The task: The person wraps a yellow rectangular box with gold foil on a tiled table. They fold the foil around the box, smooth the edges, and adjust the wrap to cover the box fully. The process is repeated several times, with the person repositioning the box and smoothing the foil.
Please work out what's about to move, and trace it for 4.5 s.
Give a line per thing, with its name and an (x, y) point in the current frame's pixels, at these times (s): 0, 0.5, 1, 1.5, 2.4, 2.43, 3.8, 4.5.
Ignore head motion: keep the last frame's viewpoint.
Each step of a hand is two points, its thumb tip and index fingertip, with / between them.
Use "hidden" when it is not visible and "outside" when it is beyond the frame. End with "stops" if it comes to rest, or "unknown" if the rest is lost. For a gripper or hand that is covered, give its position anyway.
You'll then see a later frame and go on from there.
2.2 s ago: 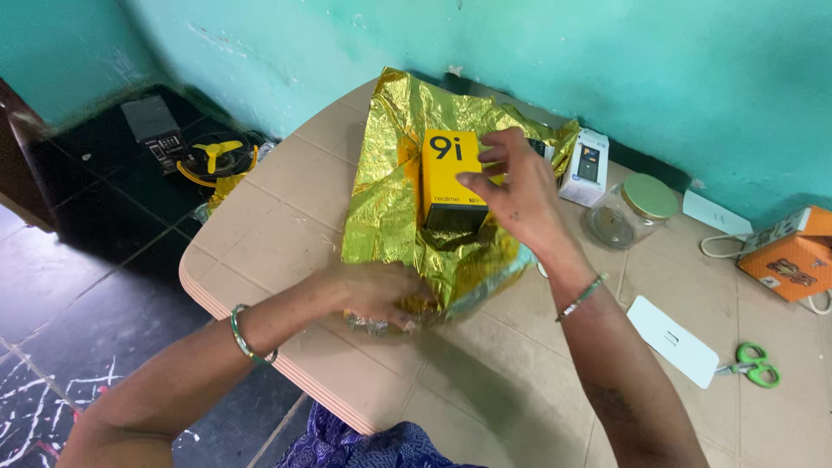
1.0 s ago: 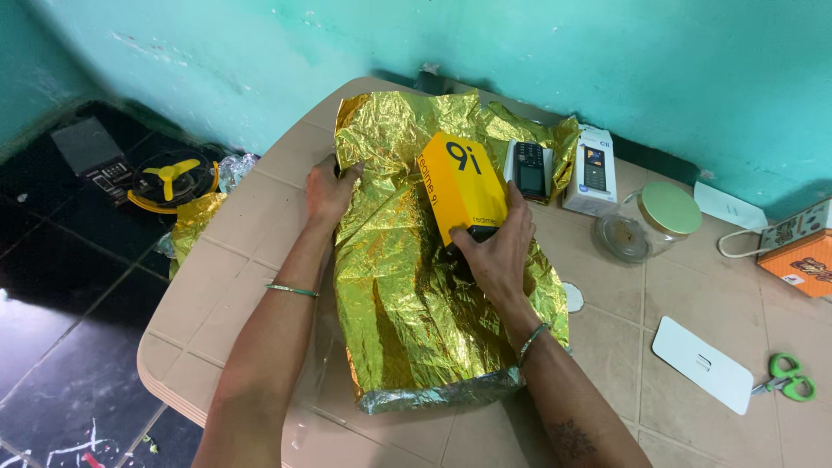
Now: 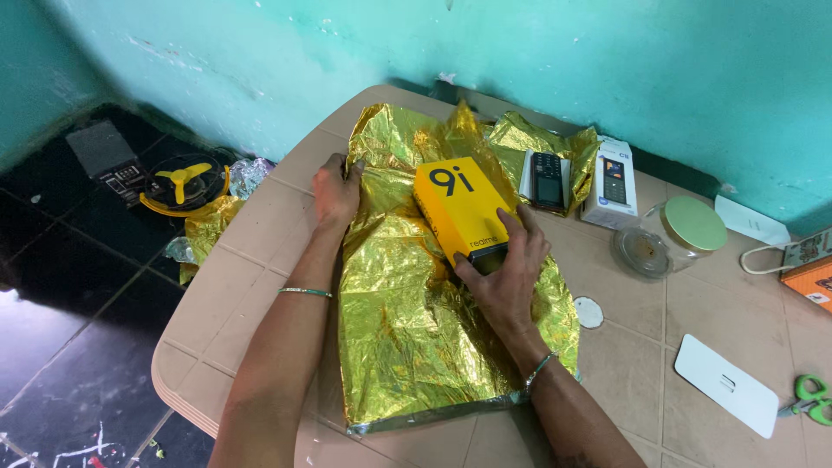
yellow realme 9i box: (463, 213) (454, 208) (507, 192) (520, 164) (448, 219) (451, 218) (656, 324) (656, 324)
large gold foil sheet: (439, 266) (440, 265) (447, 262) (443, 262) (436, 259) (438, 259) (429, 242) (439, 251)
left hand: (361, 161)/(347, 156) (359, 163)/(346, 164) (360, 165)/(346, 160) (429, 234)/(436, 202) (411, 216)/(401, 182) (411, 216)/(401, 183) (500, 344)/(513, 310) (522, 379)/(522, 352)
right hand: (457, 262)/(502, 212) (445, 256)/(502, 198) (525, 217)/(541, 195) (540, 199)/(561, 178) (445, 255)/(499, 214) (447, 255)/(503, 214) (560, 351)/(572, 345) (567, 340)/(588, 321)

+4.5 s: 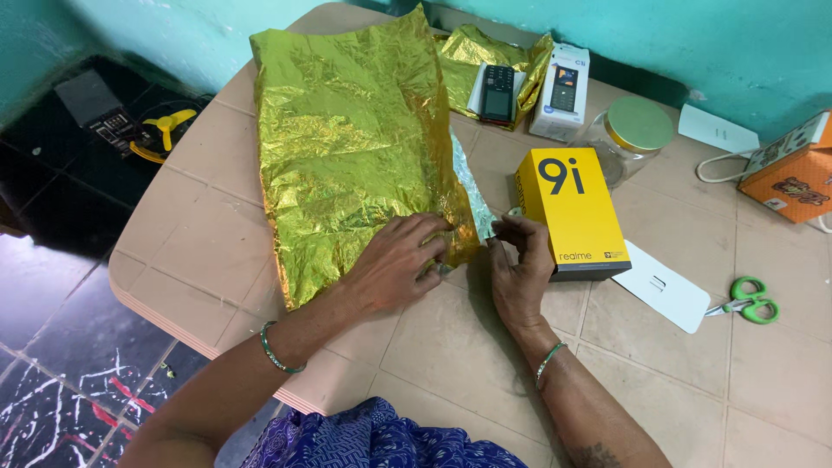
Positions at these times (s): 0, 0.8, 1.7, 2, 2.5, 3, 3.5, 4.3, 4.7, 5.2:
large gold foil sheet: (358, 153) (370, 164) (363, 149) (354, 141) (330, 83) outside (342, 82) (341, 57) (371, 114) (374, 127)
left hand: (441, 272)/(441, 248) (478, 271)/(467, 236) (358, 256)/(374, 225) (254, 254)/(251, 239) (135, 100)/(144, 85) outside (211, 108)/(219, 100) (305, 201)/(308, 182) (340, 248)/(343, 233) (350, 276)/(357, 259)
right hand: (493, 239)/(510, 218) (487, 246)/(497, 231) (490, 234)/(499, 227) (485, 232)/(495, 231) (503, 89)/(517, 72) outside (449, 131)/(441, 119) (490, 132)/(483, 122) (517, 173)/(506, 159) (399, 203)/(422, 149)

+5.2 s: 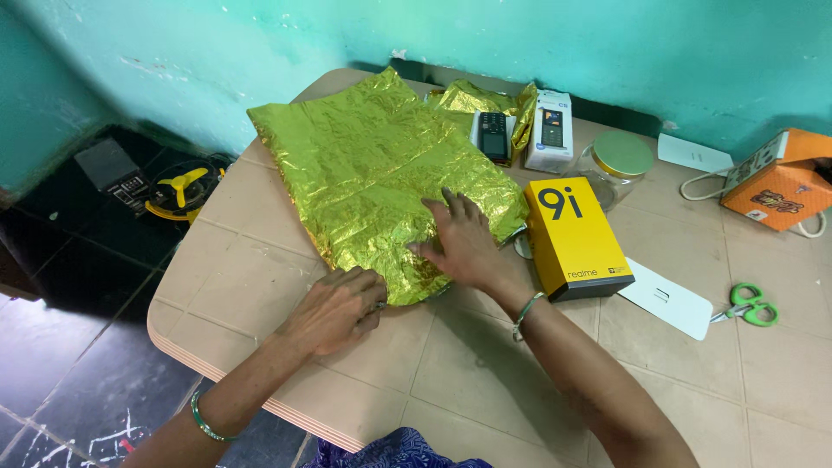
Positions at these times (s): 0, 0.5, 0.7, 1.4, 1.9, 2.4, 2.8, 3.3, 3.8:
large gold foil sheet: (386, 182) (388, 194) (385, 192) (382, 193) (387, 193) (386, 204) stops
left hand: (373, 317)/(378, 301) (391, 249)/(381, 231) (375, 219)/(344, 180) (323, 204)/(262, 184) (312, 203)/(284, 205) (296, 213)/(287, 214) (286, 213)/(282, 207) (290, 209)/(281, 208) (296, 211)/(282, 212)
right hand: (412, 246)/(429, 197) (409, 272)/(433, 221) (406, 277)/(433, 218) (446, 221)/(466, 190) (477, 140)/(494, 127) (474, 147)/(481, 138) (465, 148)/(471, 141) (462, 144)/(462, 150) (471, 145)/(473, 146)

